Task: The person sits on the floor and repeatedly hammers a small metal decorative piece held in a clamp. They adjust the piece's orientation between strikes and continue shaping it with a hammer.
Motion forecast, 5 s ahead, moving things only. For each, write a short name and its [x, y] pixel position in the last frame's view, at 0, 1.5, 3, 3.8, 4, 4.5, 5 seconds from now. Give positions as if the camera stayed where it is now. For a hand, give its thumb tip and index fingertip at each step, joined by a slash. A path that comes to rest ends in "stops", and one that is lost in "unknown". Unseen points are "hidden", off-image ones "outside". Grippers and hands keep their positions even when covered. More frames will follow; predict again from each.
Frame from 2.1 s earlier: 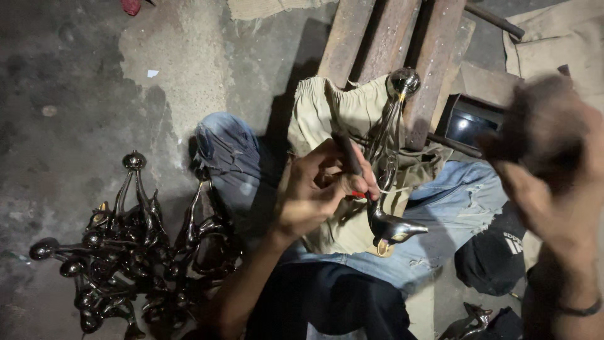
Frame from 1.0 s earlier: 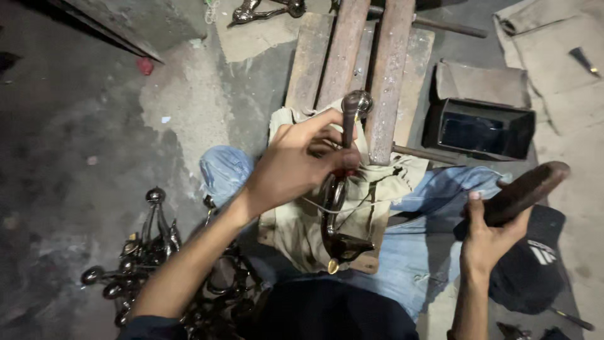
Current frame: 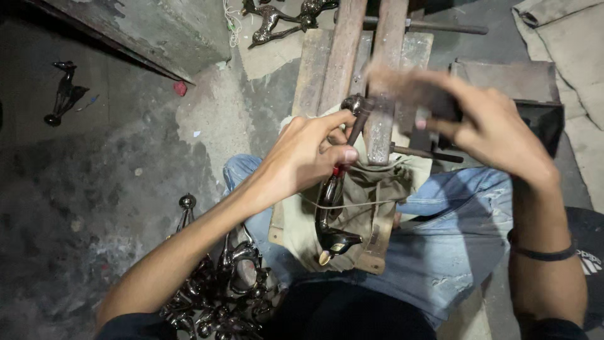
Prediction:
wooden mallet stick: [420, 93] [445, 137] [357, 172] [380, 191] [400, 209] [402, 198] [473, 171]
metal chisel with red tape: [354, 136] [283, 132] [249, 201] [328, 270] [300, 247] [305, 227] [238, 162]
dark metal deer figurine with ball base: [331, 187] [331, 187] [305, 194] [325, 208] [339, 200] [335, 201] [325, 200]
left hand: [350, 154]/[360, 127] [293, 128]/[286, 111] [276, 204]/[253, 198] [335, 275]/[328, 262] [347, 282]/[296, 228] [349, 273]/[305, 219] [230, 163]/[268, 170]
right hand: [418, 126]/[410, 77] [401, 168]/[421, 123] [336, 196]/[358, 182] [350, 217]/[363, 197] [363, 230]/[373, 213] [373, 229]/[381, 212] [429, 190]/[450, 183]

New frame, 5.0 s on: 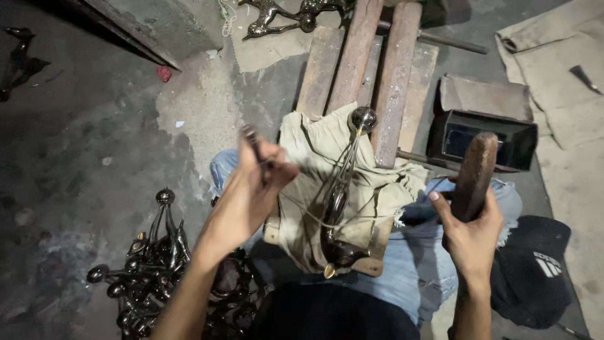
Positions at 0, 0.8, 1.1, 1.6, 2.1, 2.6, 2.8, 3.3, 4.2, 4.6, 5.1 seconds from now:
wooden mallet stick: [475, 178] [499, 179] [512, 175] [450, 70] [400, 98] [419, 112] [478, 101] [465, 152] [422, 225] [386, 225] [409, 227]
metal chisel with red tape: [259, 155] [353, 142] [353, 147] [363, 148] [356, 145] [356, 147] [369, 149] [382, 157] [291, 141] [306, 203] [301, 224]
left hand: [253, 154]/[286, 165] [361, 163]/[360, 143] [357, 163]/[364, 139] [365, 159]/[367, 124] [358, 162]/[355, 125] [365, 167]/[356, 128] [377, 171]/[369, 125] [374, 170]/[387, 136] [279, 144]/[297, 134] [306, 221]/[312, 206] [301, 226]/[309, 217]
right hand: [433, 194]/[451, 188] [457, 181]/[477, 178] [477, 168]/[492, 172] [423, 120]/[443, 91] [421, 124]/[410, 70] [440, 143]/[426, 96] [439, 138]/[459, 111] [419, 180]/[443, 150] [389, 257]/[387, 227] [345, 248]/[347, 246] [353, 237]/[361, 231]

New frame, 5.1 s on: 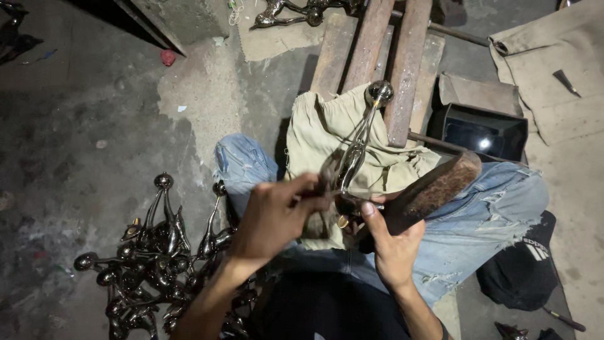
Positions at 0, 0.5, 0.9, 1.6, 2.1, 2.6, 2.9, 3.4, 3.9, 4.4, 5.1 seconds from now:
wooden mallet stick: [425, 196] [418, 202] [471, 173] [476, 132] [459, 75] [504, 76] [450, 105] [458, 116] [458, 127] [478, 135] [449, 108]
metal chisel with red tape: [321, 194] [320, 150] [392, 120] [373, 119] [382, 121] [393, 119] [398, 117] [407, 114] [407, 127] [412, 135] [377, 111]
left hand: [321, 195]/[328, 187] [325, 163]/[331, 147] [393, 134]/[403, 119] [373, 125]/[378, 117] [380, 130]/[387, 106] [385, 133]/[397, 112] [388, 128]/[399, 114] [396, 131]/[415, 111] [385, 138]/[415, 117] [394, 150]/[412, 140] [379, 117]/[386, 102]
right hand: [369, 208]/[376, 203] [385, 224]/[388, 203] [435, 187]/[438, 178] [444, 152]/[458, 136] [466, 110]/[475, 49] [476, 115]/[483, 57] [463, 125]/[467, 77] [463, 131]/[470, 90] [455, 145]/[464, 102] [444, 166]/[457, 134] [434, 133]/[450, 97]

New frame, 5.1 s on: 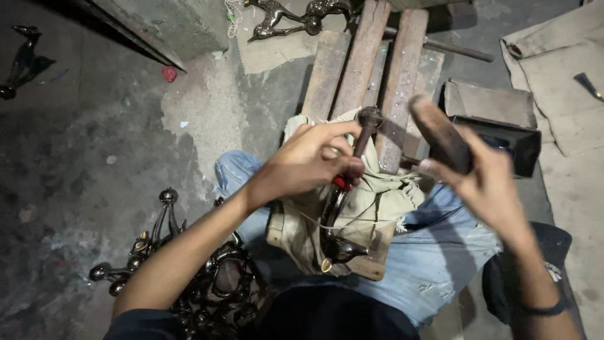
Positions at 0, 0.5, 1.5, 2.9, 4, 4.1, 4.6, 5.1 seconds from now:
wooden mallet stick: [442, 137] [425, 116] [552, 84] [502, 141] [457, 72] [477, 60] [422, 100] [539, 132]
metal chisel with red tape: [357, 151] [359, 153] [360, 176] [353, 165] [345, 169] [344, 168] [346, 176] [338, 167]
left hand: [357, 160]/[368, 139] [347, 165]/[363, 145] [352, 190]/[357, 169] [345, 183]/[359, 147] [340, 174]/[351, 162] [340, 171]/[352, 161] [344, 189]/[343, 170] [347, 187]/[347, 164]
right hand: [425, 163]/[443, 124] [454, 122]/[433, 84] [483, 152]/[494, 83] [454, 163]/[491, 127] [454, 113]/[447, 40] [438, 112]/[445, 30] [455, 140]/[421, 79] [477, 177]/[524, 120]

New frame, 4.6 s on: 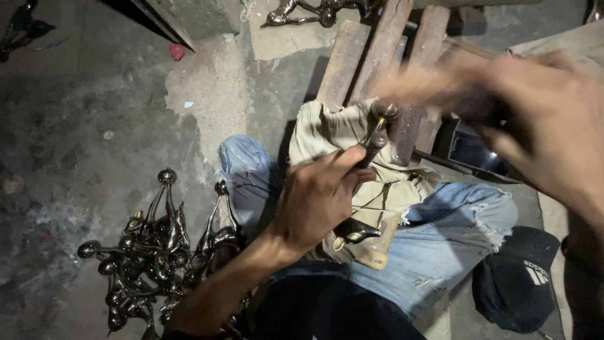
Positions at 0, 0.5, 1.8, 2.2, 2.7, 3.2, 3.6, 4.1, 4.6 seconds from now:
wooden mallet stick: [448, 90] [562, 126] [474, 189] [470, 202] [466, 190] [485, 174] [522, 155] [459, 161] [492, 144]
metal chisel with red tape: [368, 158] [365, 147] [404, 176] [401, 165] [417, 149] [374, 163] [385, 169] [395, 168] [372, 155]
left hand: [366, 171]/[367, 152] [375, 165]/[372, 146] [380, 180]/[419, 166] [395, 179]/[419, 152] [415, 159]/[428, 144] [369, 171]/[382, 161] [376, 176]/[390, 166] [372, 164]/[402, 150] [358, 166]/[372, 148]
right hand: [475, 132]/[452, 67] [496, 168]/[548, 114] [433, 202]/[463, 181] [437, 211]/[459, 198] [431, 203]/[454, 188] [444, 187]/[467, 168] [469, 170]/[531, 120] [472, 197]/[482, 152] [489, 169]/[519, 127]

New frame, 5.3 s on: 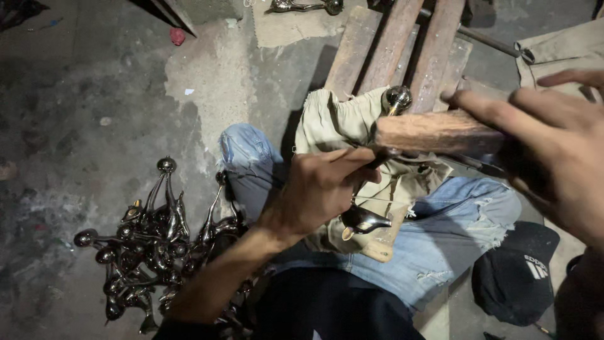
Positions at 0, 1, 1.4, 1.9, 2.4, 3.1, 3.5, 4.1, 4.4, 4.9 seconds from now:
wooden mallet stick: [448, 134] [543, 154] [475, 164] [524, 181] [513, 190] [457, 194] [468, 184] [590, 171] [512, 178] [525, 176]
metal chisel with red tape: [372, 165] [350, 154] [414, 162] [422, 172] [375, 132] [409, 122] [406, 162] [418, 179] [427, 180] [421, 163]
left hand: [373, 168]/[377, 162] [359, 160]/[360, 150] [397, 163]/[420, 147] [399, 161]/[433, 154] [371, 143]/[383, 122] [422, 144]/[422, 123] [394, 180]/[402, 154] [377, 176]/[423, 170] [388, 169]/[435, 159] [404, 167]/[426, 152]
right hand: [518, 164]/[478, 101] [517, 190]/[554, 120] [444, 187]/[474, 157] [467, 184]/[502, 164] [464, 194]/[497, 179] [418, 219]/[434, 190] [430, 198]/[452, 179] [524, 168]/outside [491, 212]/[492, 160] [478, 186]/[517, 167]

